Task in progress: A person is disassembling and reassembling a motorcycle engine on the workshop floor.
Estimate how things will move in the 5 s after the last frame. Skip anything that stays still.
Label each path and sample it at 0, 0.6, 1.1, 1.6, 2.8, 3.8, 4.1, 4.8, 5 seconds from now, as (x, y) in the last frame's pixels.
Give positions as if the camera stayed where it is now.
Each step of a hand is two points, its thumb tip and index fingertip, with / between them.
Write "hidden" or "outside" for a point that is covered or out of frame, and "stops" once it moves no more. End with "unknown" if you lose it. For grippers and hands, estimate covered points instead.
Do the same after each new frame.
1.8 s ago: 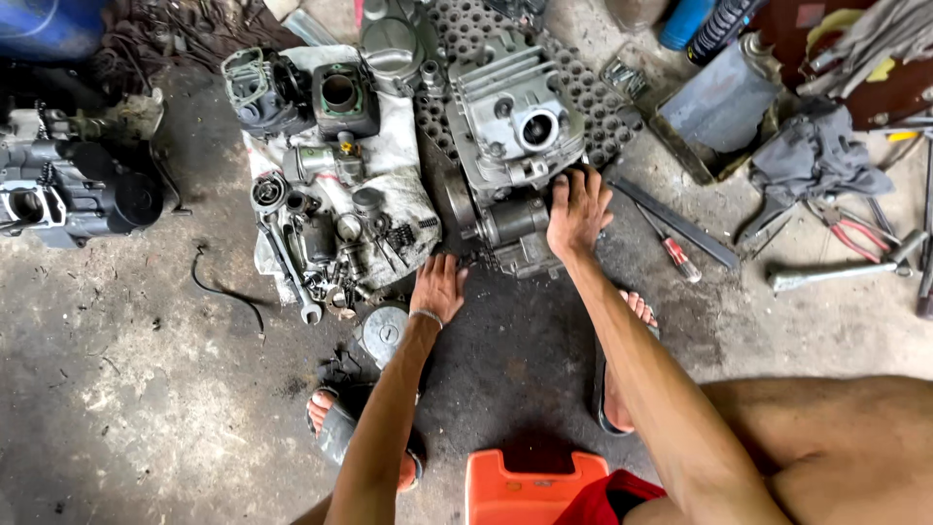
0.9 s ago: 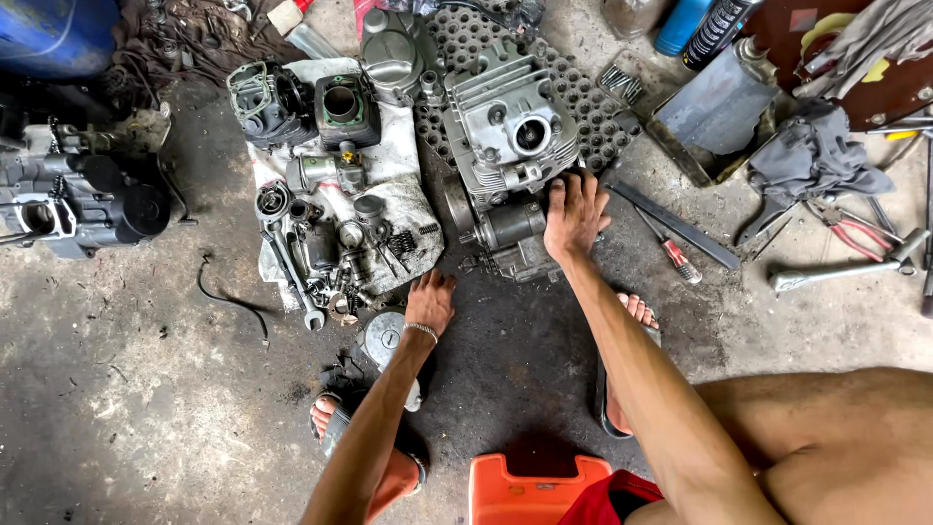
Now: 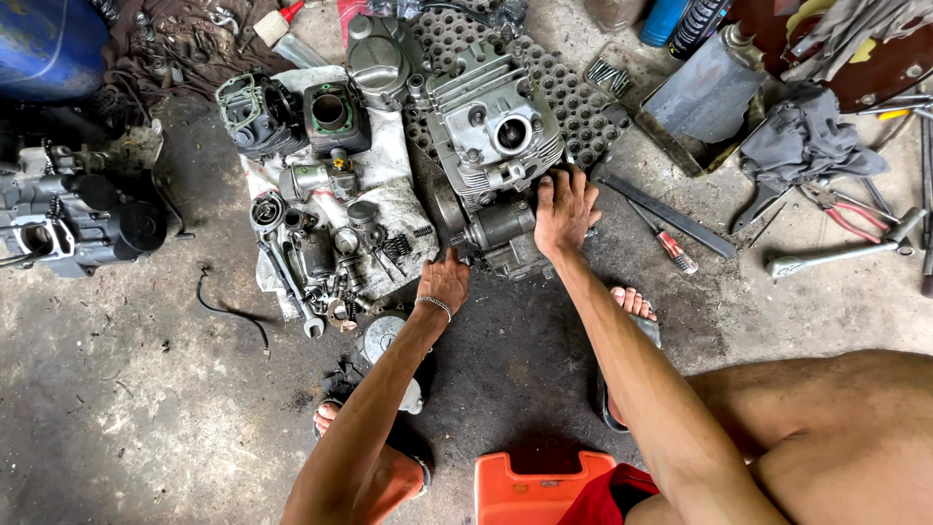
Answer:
left hand: (458, 291)/(456, 274) (460, 291)/(463, 285) (462, 284)/(459, 273) (460, 284)/(444, 250) (470, 276)/(462, 273) (457, 286)/(460, 282) (461, 299)/(461, 276) (463, 279)/(450, 253) (474, 278)/(448, 251)

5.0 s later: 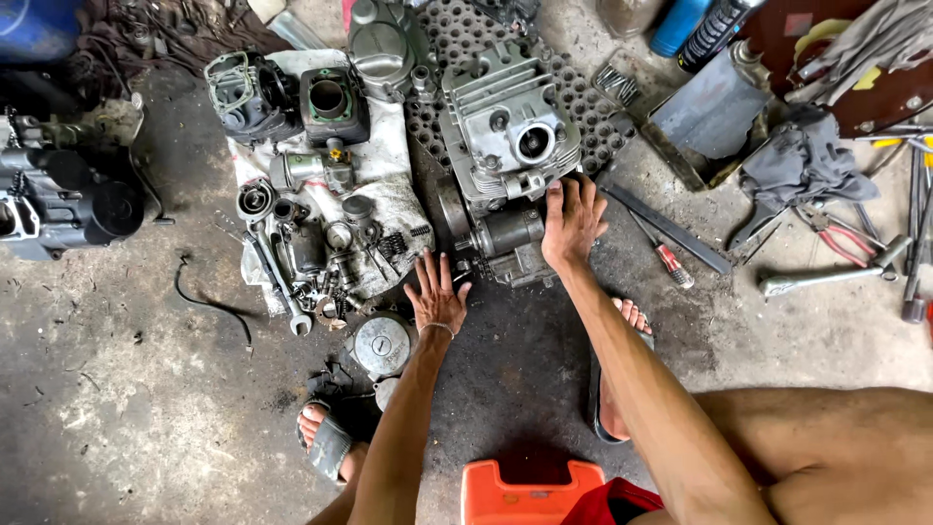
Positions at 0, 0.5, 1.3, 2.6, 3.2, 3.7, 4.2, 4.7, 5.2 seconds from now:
left hand: (469, 285)/(443, 256) (460, 302)/(447, 297) (470, 277)/(465, 262) (443, 326)/(449, 288) (450, 289)/(451, 283) (438, 302)/(453, 276) (446, 315)/(446, 277) (456, 299)/(451, 281) (467, 300)/(455, 279)

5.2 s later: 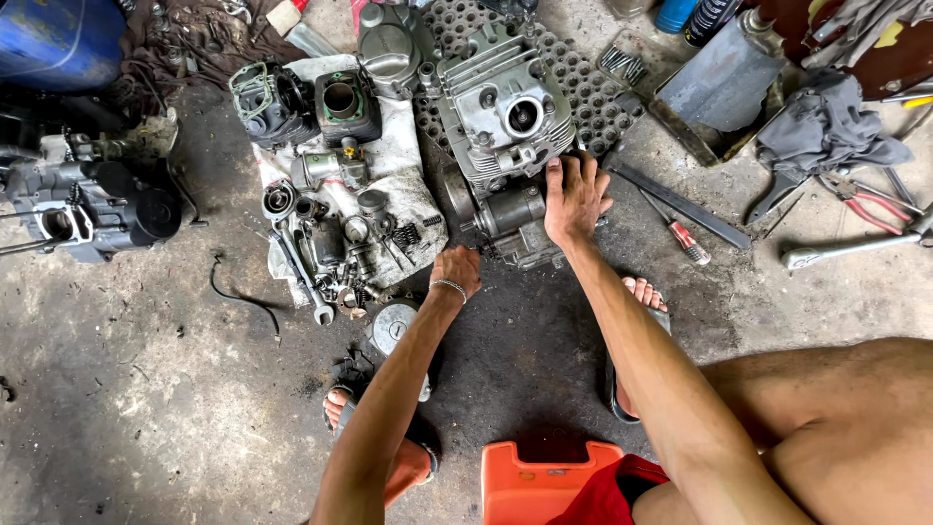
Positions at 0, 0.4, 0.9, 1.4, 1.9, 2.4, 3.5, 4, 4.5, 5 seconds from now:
left hand: (480, 284)/(468, 264) (469, 290)/(457, 275) (473, 275)/(465, 269) (461, 273)/(464, 264) (465, 271)/(472, 255) (464, 277)/(474, 253) (484, 272)/(458, 242) (482, 255)/(483, 245) stops

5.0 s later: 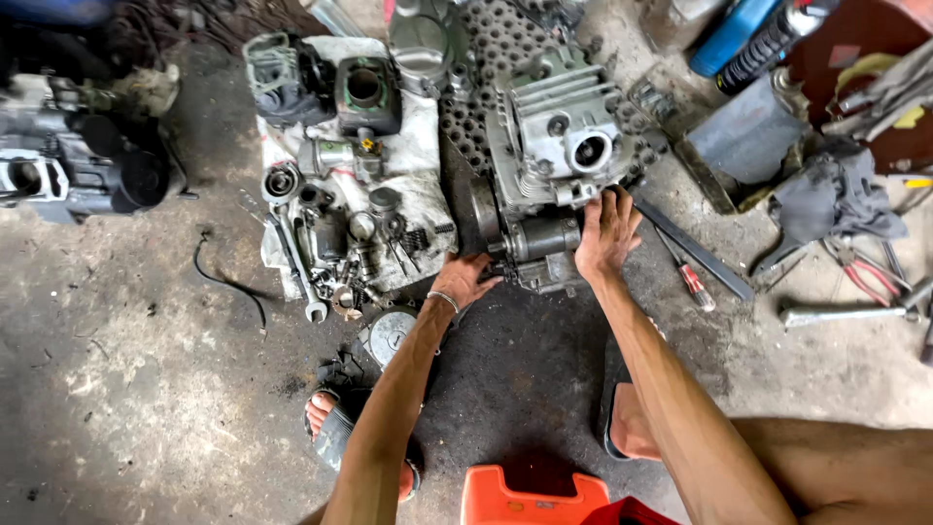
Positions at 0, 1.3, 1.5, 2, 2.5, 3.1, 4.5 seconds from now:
left hand: (494, 280)/(488, 264) (496, 274)/(492, 262) (497, 274)/(492, 264) (498, 276)/(492, 263) (478, 308)/(464, 289) (483, 296)/(478, 287) (482, 296)/(483, 291)

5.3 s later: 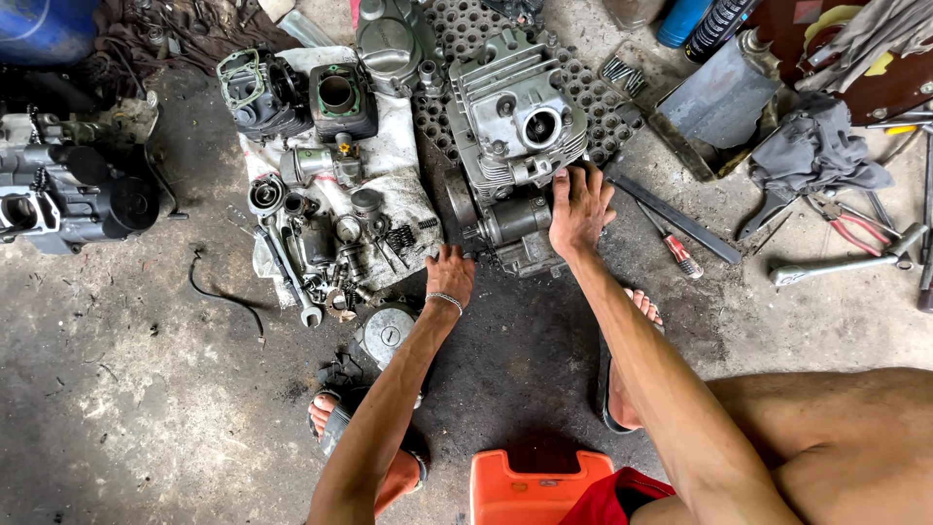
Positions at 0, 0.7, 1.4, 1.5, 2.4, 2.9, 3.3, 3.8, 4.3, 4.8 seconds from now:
left hand: (461, 273)/(463, 278) (466, 279)/(469, 267) (458, 283)/(466, 282) (464, 276)/(464, 276) (468, 276)/(464, 281) (468, 278)/(464, 275) (457, 288)/(455, 277) (471, 272)/(471, 267) (469, 276)/(462, 274) (449, 294)/(446, 280)

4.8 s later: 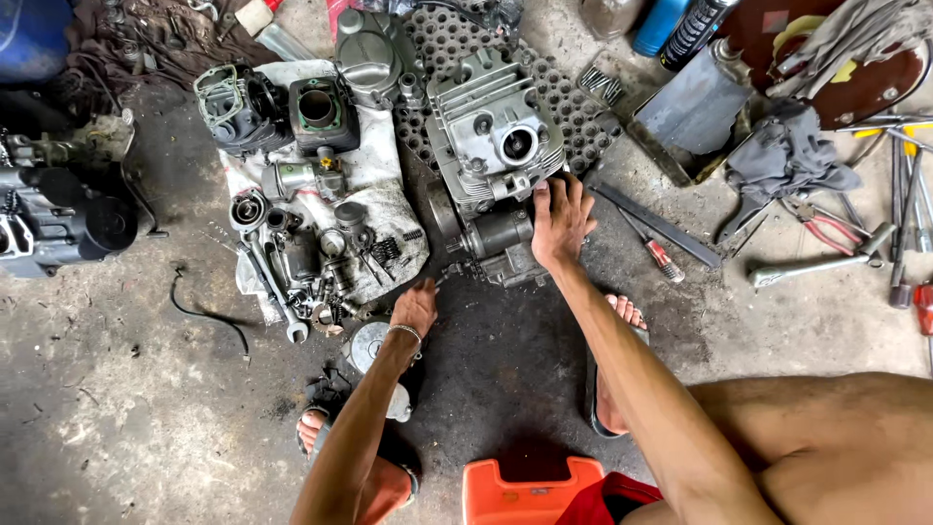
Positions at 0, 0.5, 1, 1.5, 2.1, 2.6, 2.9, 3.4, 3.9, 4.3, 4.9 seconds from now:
left hand: (434, 305)/(431, 292) (447, 298)/(442, 290) (449, 273)/(446, 275) (448, 291)/(446, 288) (446, 310)/(443, 284) (463, 290)/(456, 274) (462, 285)/(447, 267) (455, 298)/(445, 276) (457, 299)/(450, 279) (452, 297)/(450, 286) (441, 308)/(436, 301)

